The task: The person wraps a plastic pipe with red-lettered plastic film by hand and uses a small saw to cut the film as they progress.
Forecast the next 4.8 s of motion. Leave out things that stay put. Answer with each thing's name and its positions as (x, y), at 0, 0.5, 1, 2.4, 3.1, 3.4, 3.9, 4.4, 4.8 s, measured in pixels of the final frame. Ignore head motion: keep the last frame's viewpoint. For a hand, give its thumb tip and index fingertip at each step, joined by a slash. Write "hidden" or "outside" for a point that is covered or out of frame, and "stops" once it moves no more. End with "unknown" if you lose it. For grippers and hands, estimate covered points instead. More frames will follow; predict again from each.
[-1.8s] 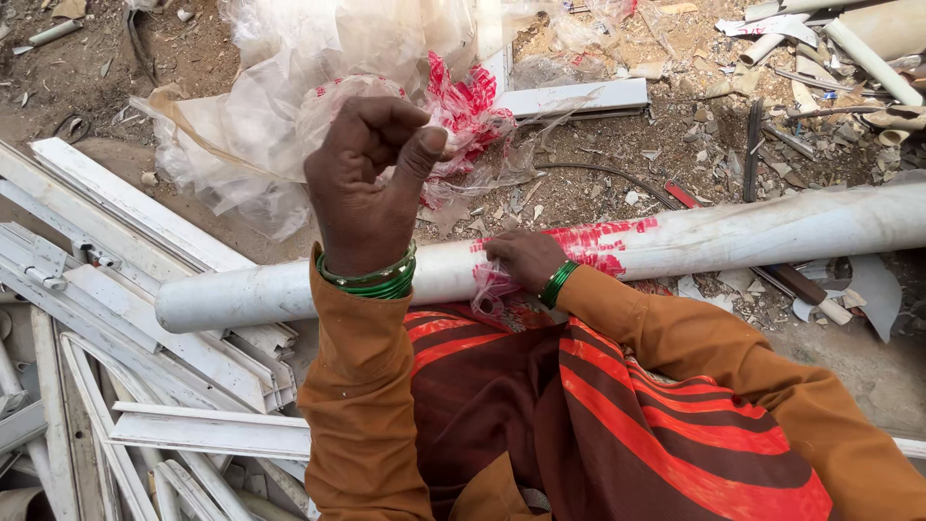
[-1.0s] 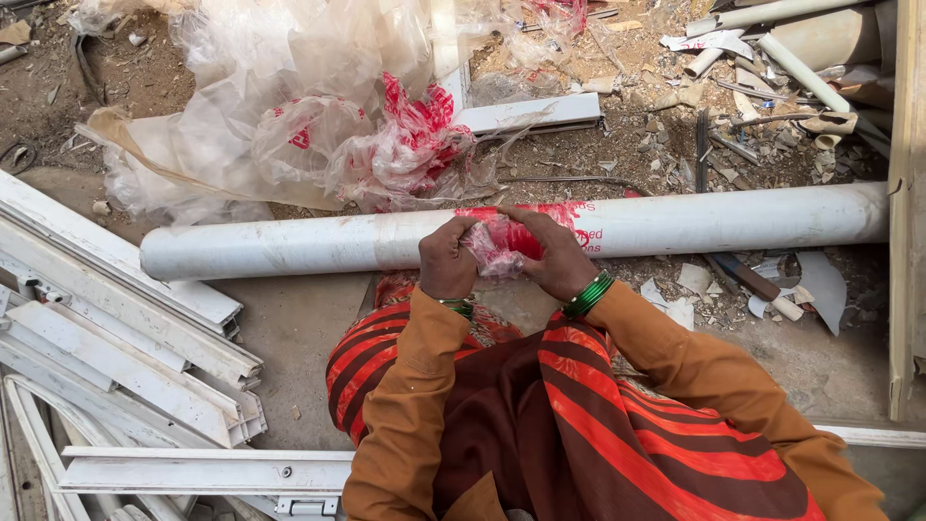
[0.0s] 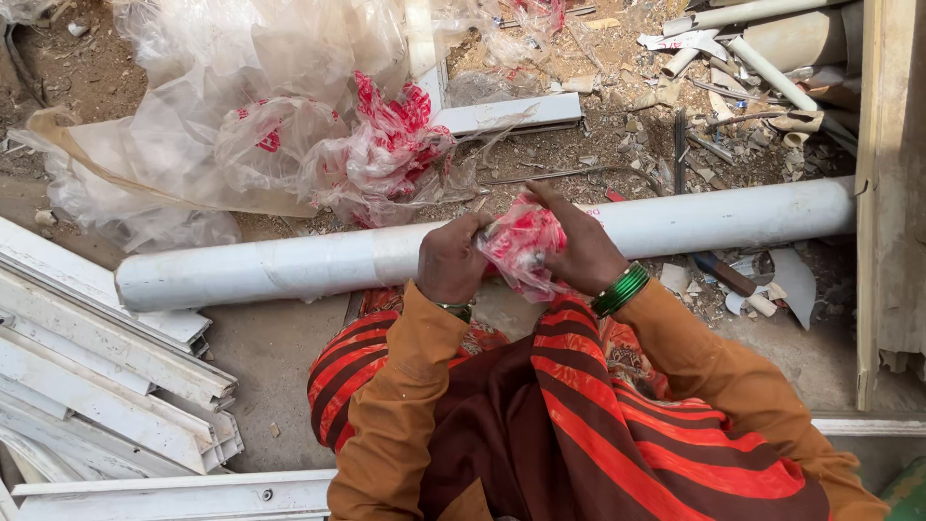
long white plastic pipe: (492, 246) (496, 250) (478, 242) (482, 224) (485, 251) (479, 260) (470, 262) (470, 268) (463, 255)
red-lettered plastic film wad: (521, 246) (467, 270) (521, 240) (512, 233) (502, 263) (493, 272) (512, 285) (472, 298) (508, 291)
left hand: (472, 236)/(484, 217) (437, 300)/(442, 234) (479, 239)/(483, 223) (489, 240)/(489, 188) (474, 266)/(487, 239) (479, 280)/(490, 238) (479, 277)/(487, 268) (488, 324)/(453, 263) (485, 274)/(487, 261)
right hand: (532, 254)/(529, 200) (497, 235)/(475, 221) (554, 286)/(547, 263) (524, 260)/(499, 249) (517, 263)/(506, 249) (510, 283)/(496, 265) (513, 271)/(520, 265) (497, 297)/(497, 280) (524, 330)/(519, 248)

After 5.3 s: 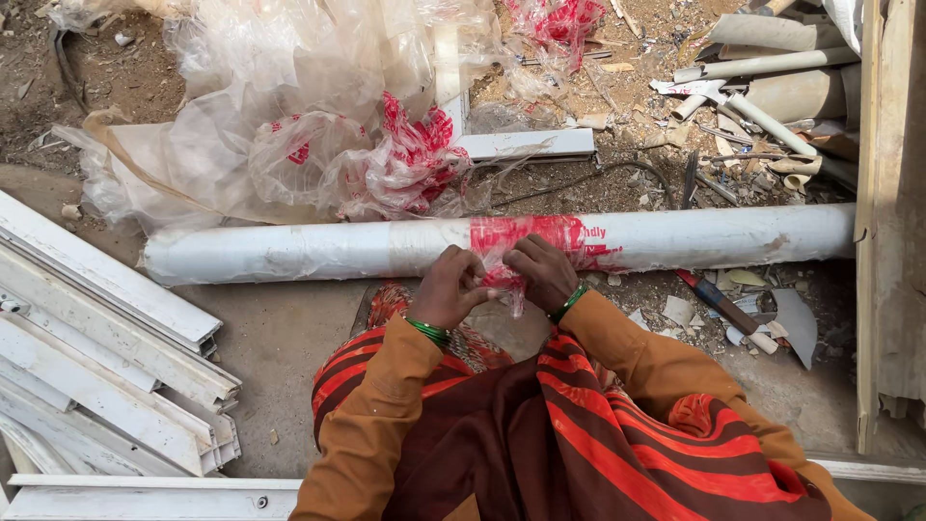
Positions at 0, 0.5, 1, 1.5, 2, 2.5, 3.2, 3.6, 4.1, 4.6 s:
long white plastic pipe: (499, 243) (488, 272) (509, 280) (522, 249) (476, 263) (500, 260) (491, 254) (495, 253) (484, 254) (473, 267)
red-lettered plastic film wad: (503, 276) (521, 329) (518, 297) (503, 287) (523, 281) (525, 288) (525, 276) (531, 268) (532, 271) (518, 273)
left hand: (497, 305)/(486, 268) (483, 279)/(483, 274) (488, 335)/(503, 320) (463, 321)/(457, 275) (500, 271)/(510, 251) (503, 309)/(507, 268) (514, 286)/(517, 270) (513, 278)/(519, 260) (515, 284)/(514, 254) (509, 293)/(507, 278)
right hand: (515, 268)/(511, 258) (529, 366)/(526, 302) (527, 304)/(529, 293) (535, 282)/(530, 276) (540, 335)/(525, 318) (543, 287)/(535, 272) (552, 315)/(523, 276) (534, 272)/(524, 243) (550, 296)/(541, 275) (533, 280)/(513, 256)

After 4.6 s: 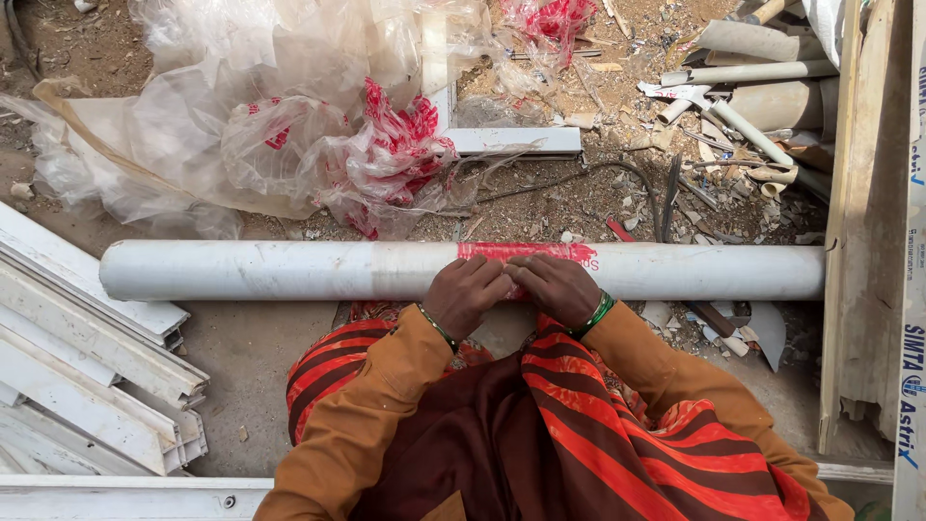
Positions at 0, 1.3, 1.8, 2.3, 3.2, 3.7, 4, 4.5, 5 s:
long white plastic pipe: (466, 271) (458, 228) (461, 221) (474, 217) (467, 223) (463, 225) (459, 247) (440, 244) (478, 271)
red-lettered plastic film wad: (511, 279) (469, 233) (494, 270) (506, 254) (490, 225) (497, 238) (495, 259) (495, 267) (486, 308)
left hand: (501, 299)/(500, 285) (476, 282)/(491, 190) (490, 298)/(499, 252) (500, 289)/(498, 279) (476, 241)/(482, 213) (479, 243)/(481, 222) (470, 265)/(480, 252) (477, 281)/(484, 259) (484, 334)/(483, 288)
right hand: (525, 287)/(506, 262) (500, 209)/(494, 200) (518, 264)/(483, 247) (515, 276)/(511, 229) (508, 232)/(500, 215) (498, 265)/(498, 210) (504, 273)/(497, 243) (496, 305)/(490, 239) (508, 322)/(496, 306)

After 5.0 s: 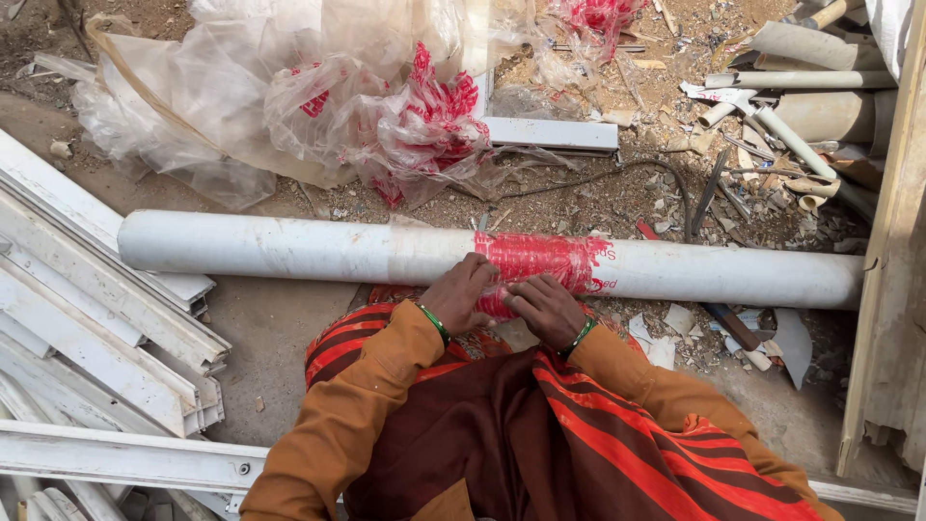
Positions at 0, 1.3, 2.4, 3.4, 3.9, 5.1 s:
long white plastic pipe: (492, 260) (490, 247) (510, 239) (502, 238) (514, 255) (495, 245)
red-lettered plastic film wad: (498, 298) (523, 242) (550, 240) (532, 242) (522, 269) (517, 297)
left hand: (495, 324)/(496, 278) (440, 286)/(451, 243) (530, 267)/(532, 243) (510, 252)/(514, 230) (479, 284)/(476, 213) (513, 325)/(518, 282)
right hand: (520, 313)/(508, 297) (543, 247)/(550, 216) (553, 241)/(549, 203) (541, 275)/(543, 220) (541, 285)/(535, 265) (533, 320)/(525, 299)

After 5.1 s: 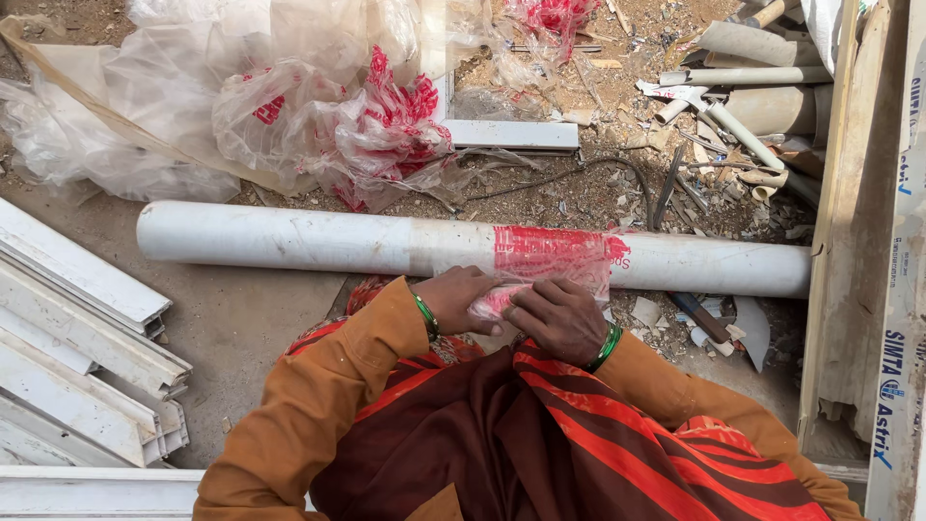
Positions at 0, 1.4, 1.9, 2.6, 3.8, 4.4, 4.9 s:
long white plastic pipe: (477, 250) (476, 267) (477, 267) (487, 251) (485, 280) (480, 241) (482, 255)
red-lettered plastic film wad: (501, 301) (483, 302) (484, 317) (521, 271) (503, 296) (483, 340) (509, 297)
left hand: (497, 329)/(501, 286) (457, 340)/(460, 229) (453, 370)/(458, 291) (493, 297)/(499, 276) (439, 308)/(457, 239) (447, 267)/(450, 249) (485, 307)/(503, 276)
right hand: (517, 323)/(508, 303) (527, 297)/(518, 281) (547, 304)/(540, 288) (537, 314)/(539, 258) (524, 307)/(527, 286) (518, 345)/(508, 324) (528, 334)/(506, 259)

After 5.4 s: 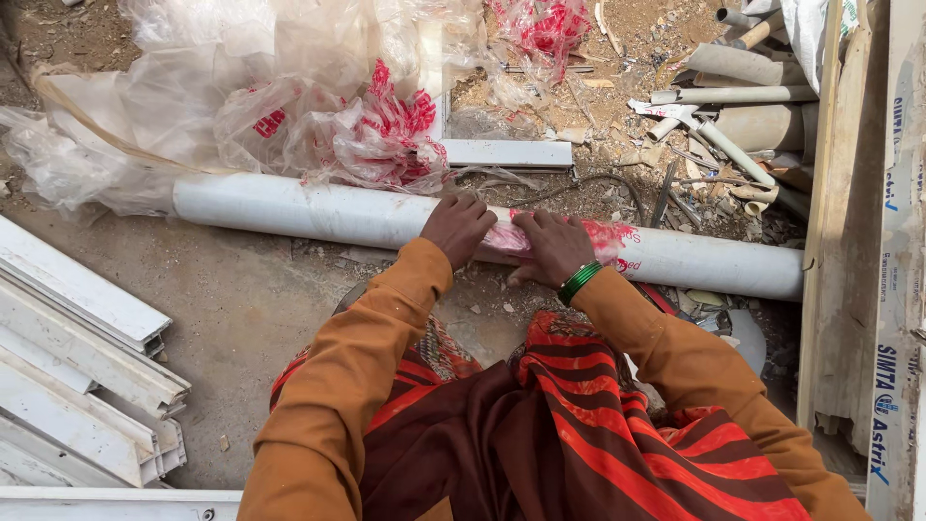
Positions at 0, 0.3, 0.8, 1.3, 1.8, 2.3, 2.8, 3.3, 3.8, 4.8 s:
long white plastic pipe: (488, 234) (491, 238) (488, 265) (479, 239) (496, 268) (480, 273) (436, 283) (490, 268) (518, 299) (472, 241)
red-lettered plastic film wad: (505, 234) (510, 236) (513, 253) (511, 293) (506, 284) (521, 288) (495, 304) (494, 295) (488, 292) (488, 263)
left hand: (483, 235)/(490, 217) (486, 245)/(498, 214) (448, 322)/(445, 263) (474, 253)/(479, 238) (472, 306)/(488, 290) (497, 298)/(503, 281) (488, 343)/(498, 258) (485, 285)/(488, 273) (453, 327)/(452, 258) (452, 273)/(464, 256)
right hand: (516, 270)/(522, 217) (520, 249)/(520, 216) (553, 255)/(552, 232) (553, 308)/(553, 265) (514, 294)/(532, 270) (526, 308)/(529, 262) (522, 284)/(518, 269) (508, 303)/(495, 247) (508, 311)/(508, 275) (500, 313)/(491, 237)

